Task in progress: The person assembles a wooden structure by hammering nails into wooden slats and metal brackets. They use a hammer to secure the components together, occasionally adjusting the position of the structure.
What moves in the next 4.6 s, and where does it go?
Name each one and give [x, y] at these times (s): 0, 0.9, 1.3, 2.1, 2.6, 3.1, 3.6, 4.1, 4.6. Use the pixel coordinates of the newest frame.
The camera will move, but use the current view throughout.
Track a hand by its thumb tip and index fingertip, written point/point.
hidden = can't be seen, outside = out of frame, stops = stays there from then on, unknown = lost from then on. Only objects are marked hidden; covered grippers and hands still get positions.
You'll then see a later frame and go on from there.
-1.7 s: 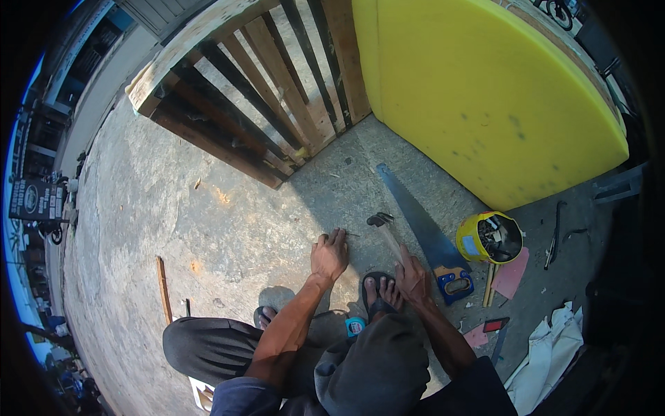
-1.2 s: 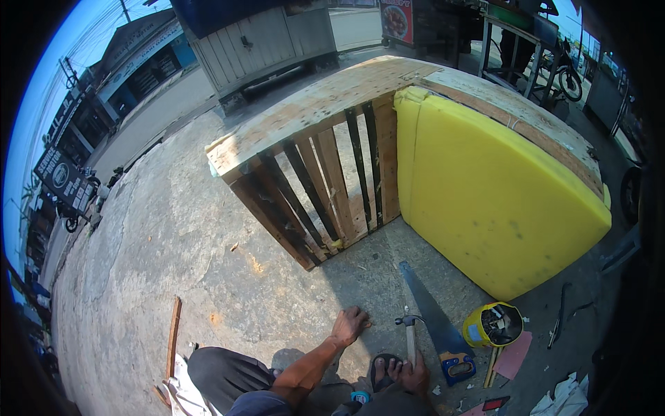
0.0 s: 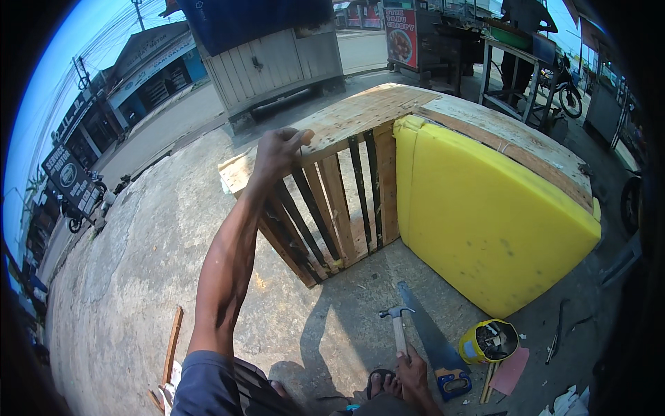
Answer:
claw hammer with wooden handle: [400, 333] [357, 212] [355, 154] [322, 107] [379, 164] [425, 315] [417, 325] [376, 181] [308, 83]
left hand: [306, 130]/[306, 140] [301, 124]/[300, 137] [303, 128]/[307, 135] [312, 132]/[313, 137] [304, 140]/[282, 126] [311, 178]/[290, 175] [305, 160]/[307, 169] [319, 156]/[321, 168] [326, 155]/[326, 159]
right hand: [398, 356]/[403, 347] [355, 228]/[360, 212] [364, 183]/[371, 160] [349, 131]/[349, 108] [396, 199]/[405, 167] [420, 345]/[428, 330] [415, 353]/[425, 336] [393, 225]/[401, 187] [330, 100]/[337, 74]

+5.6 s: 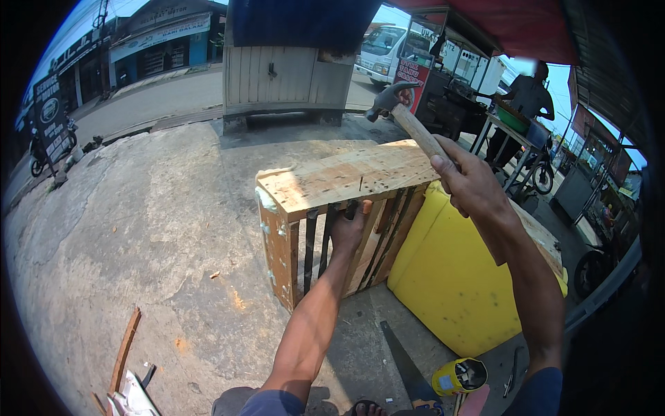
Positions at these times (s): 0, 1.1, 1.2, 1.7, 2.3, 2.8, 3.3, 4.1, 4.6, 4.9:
claw hammer with wooden handle: [420, 135] [453, 118] [398, 186] [465, 112] [441, 142] [388, 360] [363, 386] [389, 390] stops
metal nail: hidden hidden hidden hidden hidden hidden hidden hidden [432, 371] [398, 370]
left hand: [366, 201]/[355, 203] [370, 203]/[358, 203] [369, 203]/[358, 204] [371, 211]/[358, 205] [371, 211]/[357, 204] [356, 210]/[346, 206] [344, 206]/[328, 192] [342, 203]/[326, 195] [384, 353]/[386, 329] [393, 380]/[394, 367]
right hand: [436, 160]/[438, 147] [429, 160]/[432, 145] [415, 194]/[413, 173] [436, 153]/[444, 131] [433, 170]/[439, 157] [371, 371]/[372, 371] [347, 398]/[352, 395] [450, 374]/[451, 375] [435, 377]/[438, 377] [401, 372]/[402, 368]

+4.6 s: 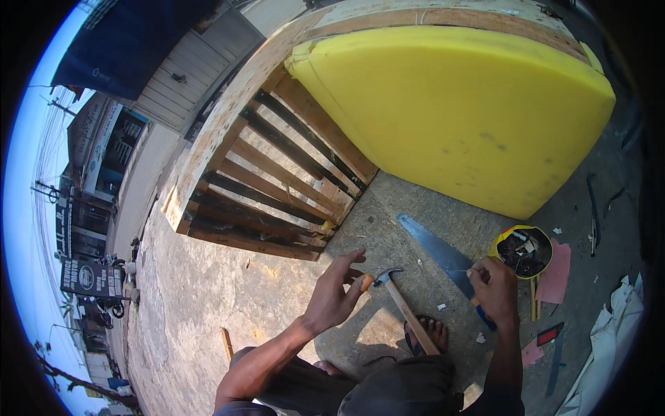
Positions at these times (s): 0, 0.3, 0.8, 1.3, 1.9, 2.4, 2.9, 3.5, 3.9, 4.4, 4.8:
claw hammer with wooden handle: [405, 310] [405, 310] [404, 289] [213, 140] [181, 127] [158, 93] [185, 107] [194, 134] [131, 88] [191, 141] [192, 150]
metal nail: [462, 270] [390, 297] [198, 146] [209, 148] [210, 139] [211, 142] [211, 142] hidden hidden hidden hidden
left hand: [368, 281]/[361, 249] [393, 309]/[393, 291] [196, 133]/[201, 141] [211, 132]/[216, 136] [224, 135]/[224, 138] [205, 137]/[200, 120] [191, 155]/[178, 153] [193, 153]/[178, 153] [190, 154]/[178, 154] [190, 154]/[179, 154] [193, 152]/[182, 151]
right hand: [471, 275]/[477, 274] [400, 297]/[404, 289] [409, 314]/[421, 301] [266, 151]/[255, 109] [218, 114]/[212, 89] [192, 87]/[197, 57] [220, 88]/[219, 63] [226, 117]/[239, 88] [176, 90]/[198, 69] [240, 131]/[254, 106] [232, 130]/[263, 111]

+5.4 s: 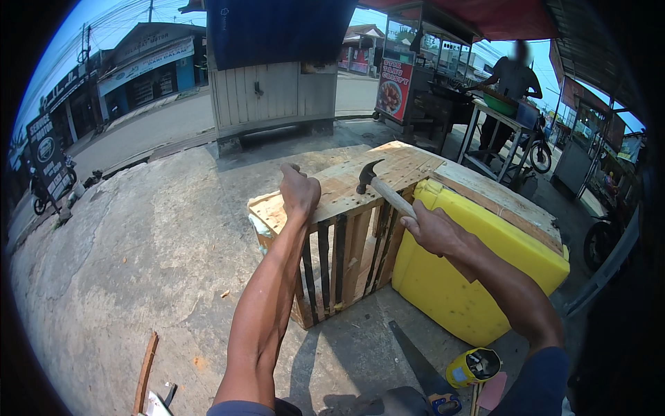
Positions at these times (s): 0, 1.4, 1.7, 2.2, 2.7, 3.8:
claw hammer with wooden handle: [393, 198] outside stops
wooden chair frame with yellow foam: [407, 237] [407, 237] [407, 237] [407, 237] [407, 237] [388, 206]
short black rubber strap: [556, 224] [556, 224] [556, 224] [562, 233] outside hidden
left hand: [304, 180]/[295, 170] [307, 183]/[301, 183] [307, 184]/[301, 185] [306, 183]/[300, 183] [327, 189]/[316, 185] [303, 162]/[290, 163]
right hand: [406, 217]/[418, 219] [470, 376]/[475, 369] [558, 277]/[564, 270] [569, 222]/[568, 218] [509, 409]/[518, 403] [505, 175]/[527, 160]

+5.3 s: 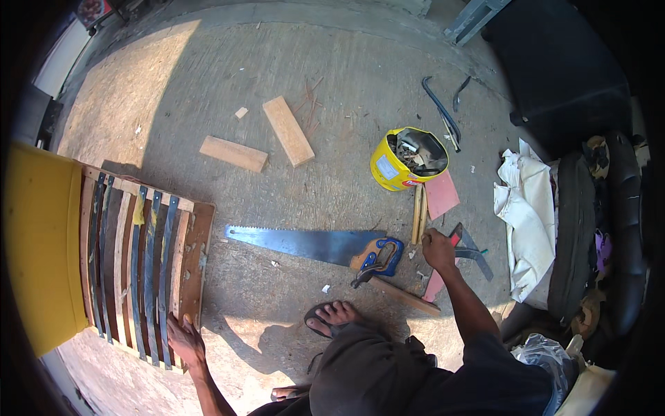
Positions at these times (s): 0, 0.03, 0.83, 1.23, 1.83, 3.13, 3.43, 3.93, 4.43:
claw hammer with wooden handle: [395, 291] [395, 291] [387, 288] [456, 305] [456, 305] hidden hidden hidden hidden
wooden chair frame with yellow foam: [85, 250] [84, 248] [123, 305] stops
short black rubber strap: [468, 253] [468, 253] [468, 253] [468, 253] [461, 252] [238, 366] [230, 372] [233, 372] [223, 375]
hand saw with blue handle: [320, 246] [320, 246] [320, 246] [330, 243] [342, 253] stops
left hand: [181, 316]/[172, 316] [182, 315]/[173, 315] [198, 353]/[191, 358] [238, 365]/[231, 368] [228, 348]/[223, 349] [210, 351]/[222, 354] [219, 353]/[228, 354] [230, 341]/[233, 339] [227, 345]/[228, 340]
right hand: [422, 236]/[423, 233] [423, 236]/[425, 233] [385, 300]/[386, 282] [393, 275]/[389, 260] [458, 261]/[461, 245] [259, 342]/[263, 329] [249, 341]/[252, 331] [244, 341]/[241, 333] [205, 343]/[209, 332]

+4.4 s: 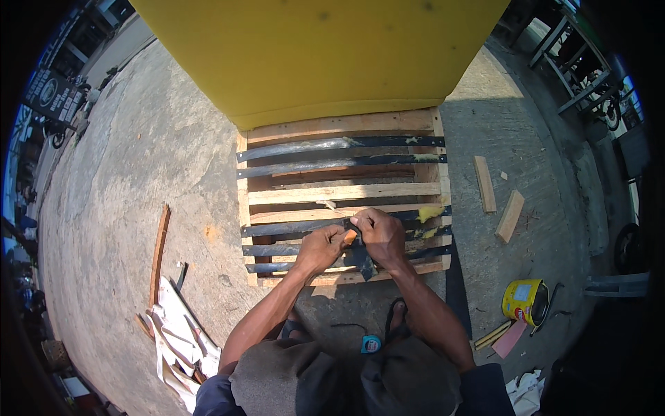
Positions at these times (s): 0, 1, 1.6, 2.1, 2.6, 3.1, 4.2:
claw hammer with wooden handle: hidden hidden [440, 413] outside [436, 293] [384, 242] [387, 237]
left hand: [347, 239]/[346, 238] [353, 231]/[338, 250] [344, 227]/[333, 249] [341, 229]/[330, 250] [344, 230]/[337, 245] [346, 228]/[343, 243] [349, 227]/[345, 239]
right hand: [354, 217]/[360, 217] [440, 350]/[449, 342] [432, 375]/[441, 378] [418, 404]/[428, 396] [429, 319]/[443, 300] [392, 265]/[397, 238] [391, 268]/[401, 243]

